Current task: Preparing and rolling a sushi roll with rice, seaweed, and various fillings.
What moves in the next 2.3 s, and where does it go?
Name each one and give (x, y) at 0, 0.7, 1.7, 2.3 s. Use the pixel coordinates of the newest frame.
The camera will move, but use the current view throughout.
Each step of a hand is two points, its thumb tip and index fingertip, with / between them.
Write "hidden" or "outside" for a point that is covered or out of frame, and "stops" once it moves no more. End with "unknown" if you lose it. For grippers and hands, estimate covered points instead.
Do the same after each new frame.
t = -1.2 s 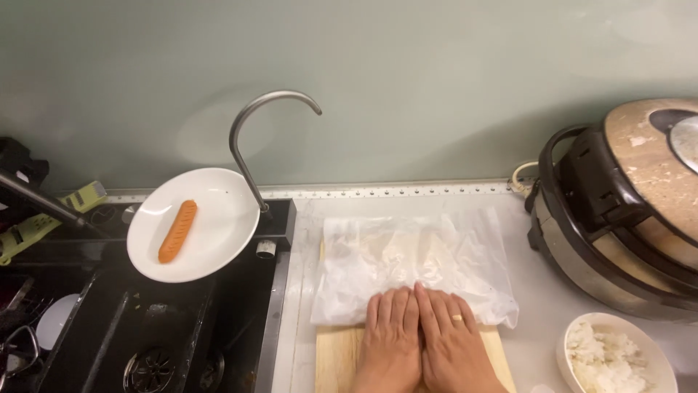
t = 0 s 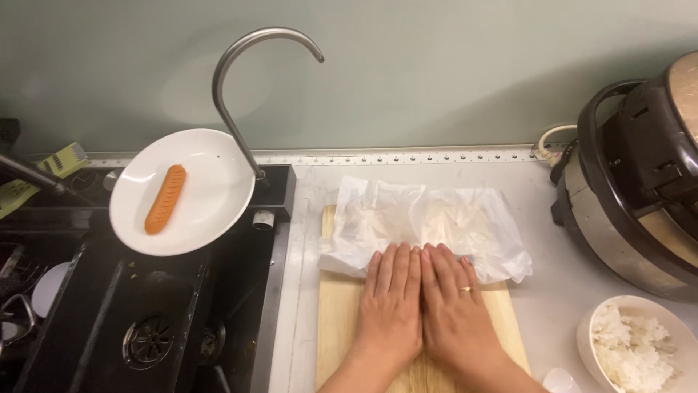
white parchment paper sheet: (423, 231) (407, 232) (437, 366) (437, 366)
seaweed sushi roll: hidden hidden (436, 294) (411, 254)
left hand: (416, 300)/(411, 252) (415, 287)/(425, 252) outside (414, 272)/(406, 244)
right hand: (429, 300)/(426, 253) (429, 214)/(435, 178) (499, 373)/(491, 361) outside/(423, 338)

